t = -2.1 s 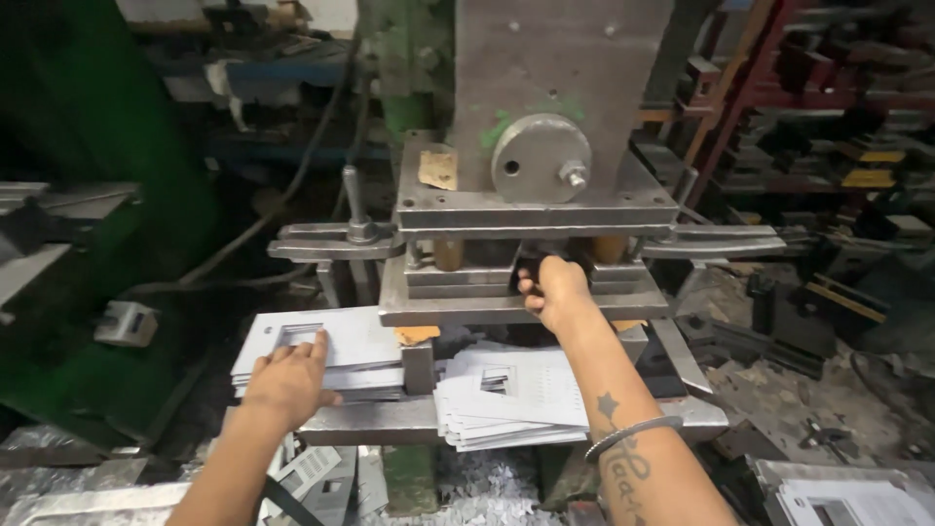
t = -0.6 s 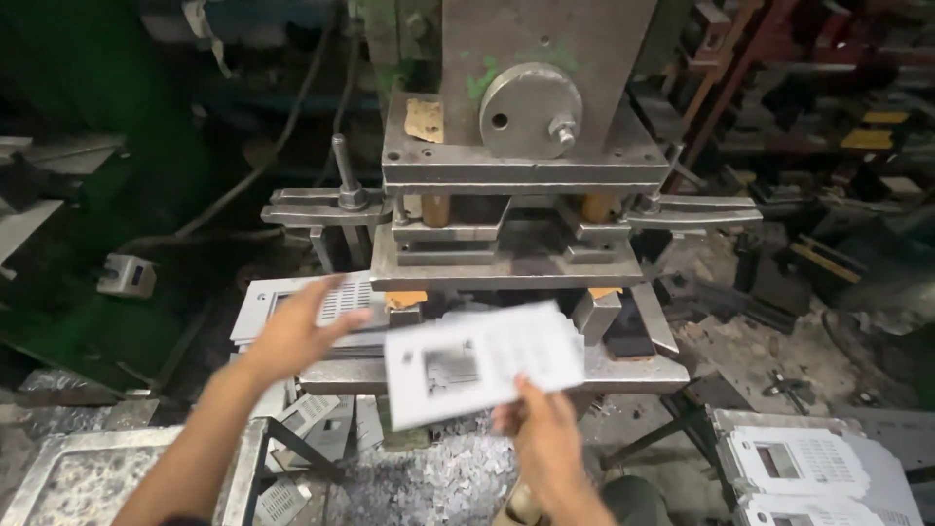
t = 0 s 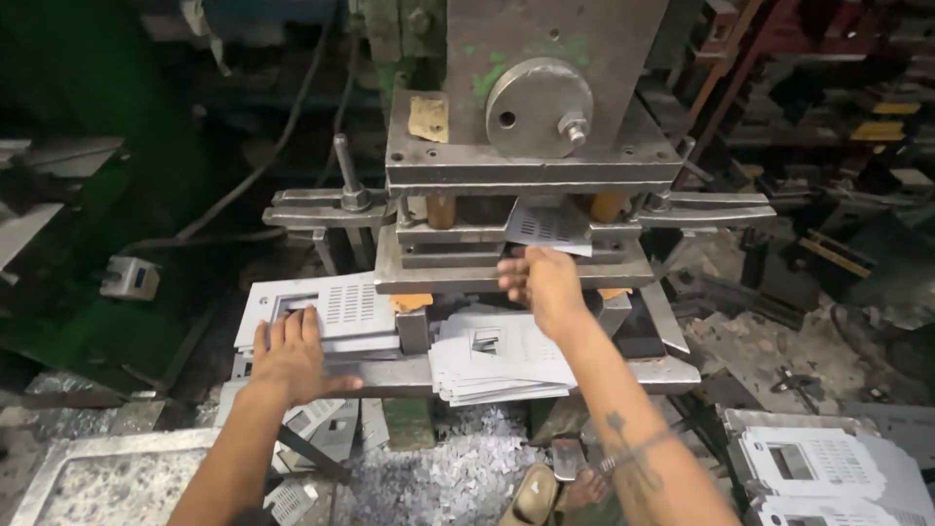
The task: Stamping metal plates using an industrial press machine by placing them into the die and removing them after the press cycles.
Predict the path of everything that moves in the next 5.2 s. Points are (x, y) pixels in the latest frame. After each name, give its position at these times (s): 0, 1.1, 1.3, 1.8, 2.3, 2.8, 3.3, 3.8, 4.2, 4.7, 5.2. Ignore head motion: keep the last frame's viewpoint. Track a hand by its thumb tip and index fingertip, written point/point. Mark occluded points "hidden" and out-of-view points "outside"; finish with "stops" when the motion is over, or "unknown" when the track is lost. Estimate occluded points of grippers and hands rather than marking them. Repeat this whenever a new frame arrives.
slotted metal plate with window: (541, 228) (532, 221) (531, 221) (525, 233) (514, 330) (509, 351) stops
slotted metal plate with window: (320, 310) (320, 310) (320, 310) (320, 310) (318, 308) (332, 395) (517, 322) (539, 222) (531, 226) stops
left hand: (362, 388)/(304, 304) (353, 383)/(303, 305) (350, 380)/(302, 305) (347, 375)/(300, 308) (295, 349)/(298, 327) (320, 440)/(323, 416) (334, 362)/(306, 320) (315, 369)/(293, 342) (311, 365)/(290, 347) (312, 361)/(290, 347) (300, 363)/(288, 343)
right hand: (534, 246)/(519, 252) (527, 241)/(515, 238) (528, 242)/(515, 237) (531, 243)/(525, 236) (542, 367)/(532, 379) (474, 451)/(454, 458) (541, 338)/(535, 335) (528, 252)/(513, 260) (536, 243)/(524, 243) stops

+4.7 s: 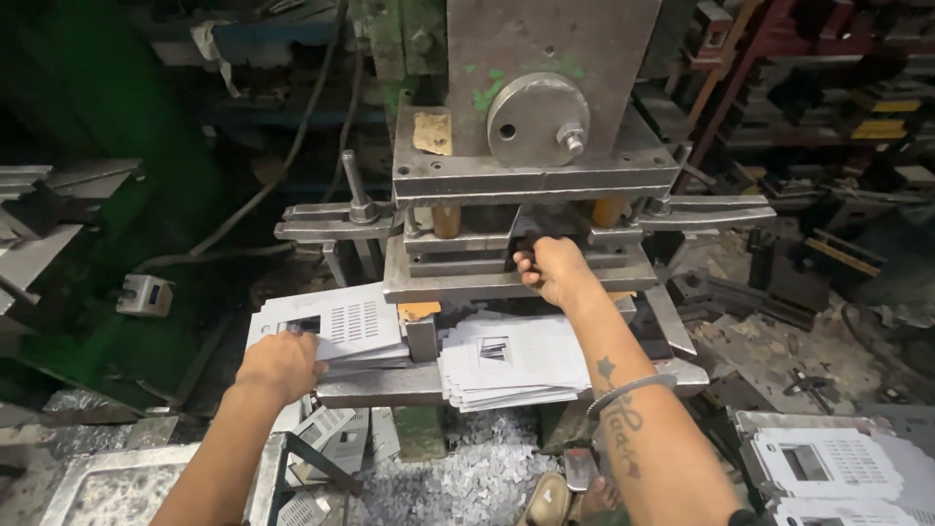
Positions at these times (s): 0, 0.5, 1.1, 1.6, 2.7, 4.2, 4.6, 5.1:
slotted metal plate with window: (536, 228) (535, 232) (516, 262) (519, 353) (519, 353) (519, 353) (519, 353) hidden
slotted metal plate with window: (329, 321) (329, 321) (323, 318) (322, 381) (545, 222) (540, 238) (532, 304) (524, 359)
slotted metal plate with window: hidden hidden hidden (331, 315) (331, 315) (325, 326) (305, 384) (430, 425)
left hand: (324, 366)/(302, 353) (312, 368)/(300, 349) (306, 362)/(297, 340) (304, 428)/(294, 403) (364, 398)/(318, 316) (308, 364)/(312, 351) (288, 416)/(291, 382) (418, 481)/(420, 429)
right hand: (531, 247)/(523, 246) (534, 241)/(525, 246) (531, 275)/(522, 288) (538, 402)/(527, 421) (536, 262)/(522, 265) (542, 242)/(531, 235) (560, 328)/(554, 334) (481, 440)/(465, 435)

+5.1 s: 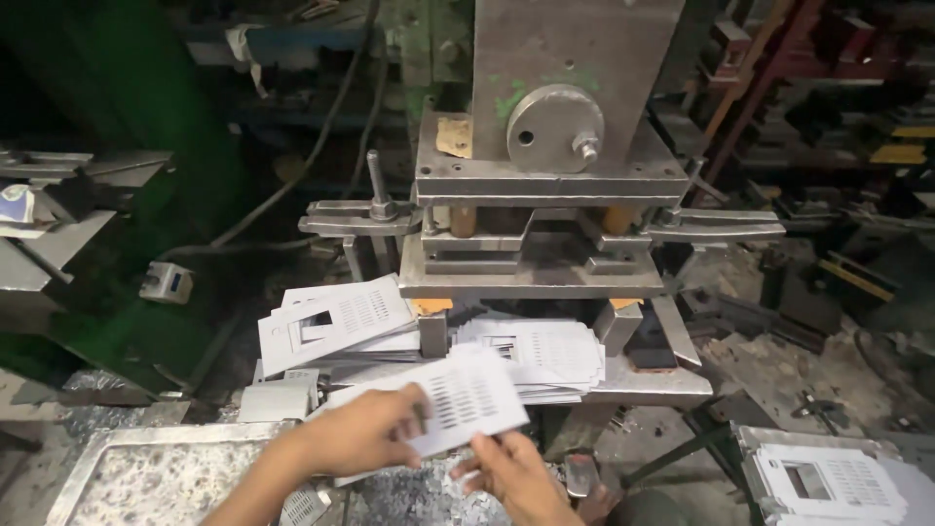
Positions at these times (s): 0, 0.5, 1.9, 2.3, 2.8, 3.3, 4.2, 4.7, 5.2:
slotted metal plate with window: (431, 412) (527, 254) (543, 231) (541, 229) (538, 239) (528, 312) (514, 356) stops
slotted metal plate with window: (337, 319) (337, 319) (337, 319) (337, 319) (337, 319) (321, 334) (524, 291) (546, 230) (542, 231)
left hand: (417, 465)/(421, 417) (336, 363)/(322, 338) (324, 361)/(322, 341) (325, 361)/(323, 338) (322, 360)/(320, 340) (302, 380)/(297, 355) (355, 364)/(327, 321) (329, 359)/(322, 344) (329, 359)/(321, 346)
right hand: (480, 432)/(464, 427) (559, 273)/(548, 275) (535, 251)/(529, 247) (534, 245)/(530, 246) (540, 253)/(531, 245) (561, 342)/(550, 347) (555, 316)/(547, 320) (531, 251)/(520, 255) (539, 251)/(533, 247)

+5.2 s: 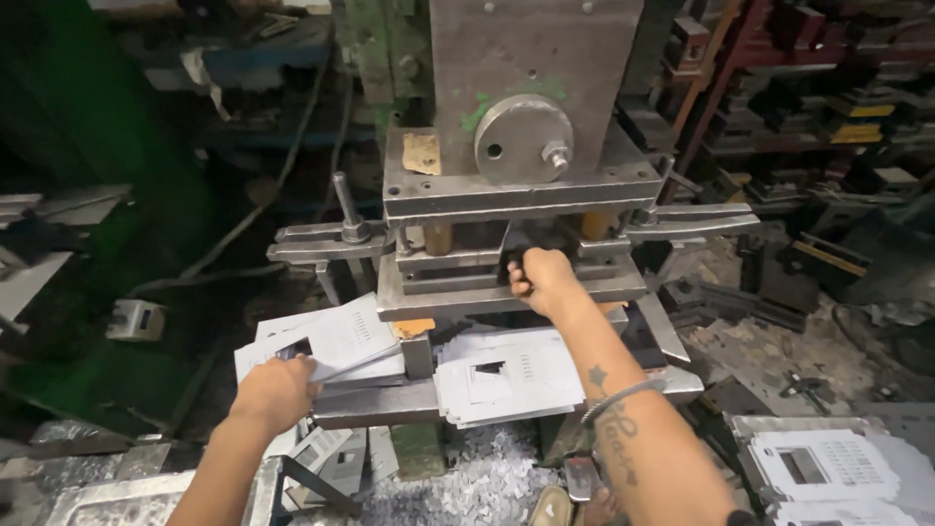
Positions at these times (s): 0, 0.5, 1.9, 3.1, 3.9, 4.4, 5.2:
slotted metal plate with window: (527, 240) (527, 242) (510, 373) stops
slotted metal plate with window: (318, 340) (316, 343) (324, 338) (520, 270) (530, 244) (528, 246) (525, 253)
left hand: (316, 386)/(307, 373) (310, 386)/(306, 373) (311, 384)/(304, 365) (339, 403)/(313, 355) (327, 411)/(306, 357) (325, 408)/(304, 361) (311, 384)/(301, 367)
right hand: (526, 260)/(519, 256) (524, 260)/(517, 263) (524, 430)/(511, 446) (562, 288)/(544, 295) (536, 263)/(523, 261) (522, 264)/(513, 263) (530, 259)/(519, 252)

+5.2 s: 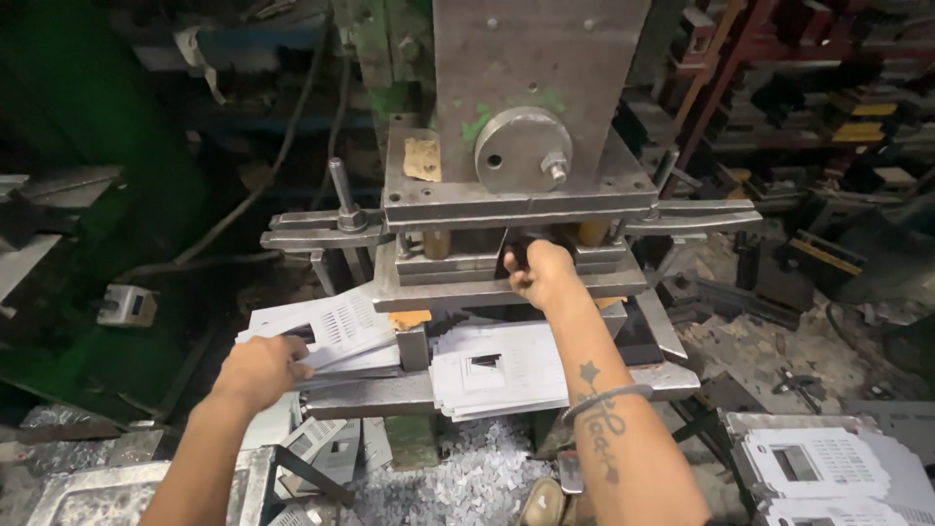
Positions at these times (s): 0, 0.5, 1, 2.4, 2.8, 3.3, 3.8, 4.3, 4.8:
slotted metal plate with window: (524, 243) (509, 339) (506, 363) (506, 363) (506, 363) (506, 363) (506, 363) hidden hidden
slotted metal plate with window: (320, 329) (320, 331) (310, 333) (531, 234) (531, 232) (529, 234) (524, 242) (525, 348) (508, 363)
slotted metal plate with window: hidden hidden hidden (317, 328) (320, 329) (314, 328) (312, 330) (320, 343) (434, 422)
left hand: (308, 370)/(299, 353) (300, 372)/(295, 354) (300, 372)/(295, 356) (311, 380)/(297, 367) (311, 381)/(296, 368) (308, 380)/(294, 365) (304, 376)/(292, 358) (289, 392)/(289, 366) (406, 490)/(405, 446)
right hand: (530, 249)/(518, 241) (542, 371)/(534, 380) (526, 402)/(514, 415) (519, 261)/(505, 262) (531, 254)/(519, 247) (527, 257)/(514, 254) (530, 251)/(518, 243) (555, 376)/(546, 384) (458, 450)/(445, 445)

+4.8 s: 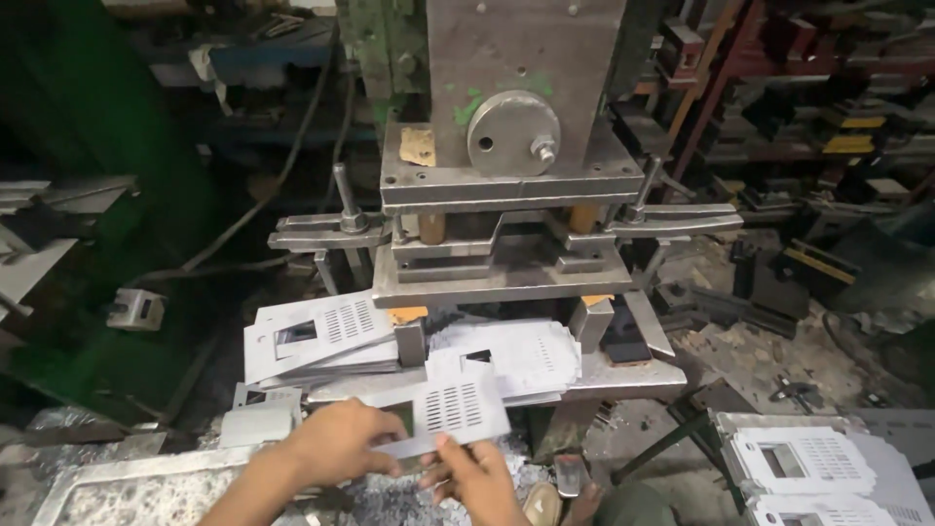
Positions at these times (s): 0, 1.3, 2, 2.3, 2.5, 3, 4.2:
slotted metal plate with window: (424, 413) (515, 236) (515, 237) (512, 238) (509, 244) (515, 256) (503, 360)
slotted metal plate with window: (320, 327) (320, 327) (320, 327) (316, 329) (314, 327) (313, 327) (389, 401)
left hand: (394, 475)/(394, 436) (321, 389)/(303, 342) (303, 371)/(301, 350) (308, 369)/(306, 355) (309, 368)/(303, 353) (310, 367)/(304, 348) (388, 466)/(379, 434)
right hand: (447, 442)/(434, 439) (520, 255)/(508, 255) (516, 260)/(508, 255) (514, 259)/(505, 255) (516, 259)/(506, 252) (506, 284)/(500, 288) (479, 445)/(465, 438)

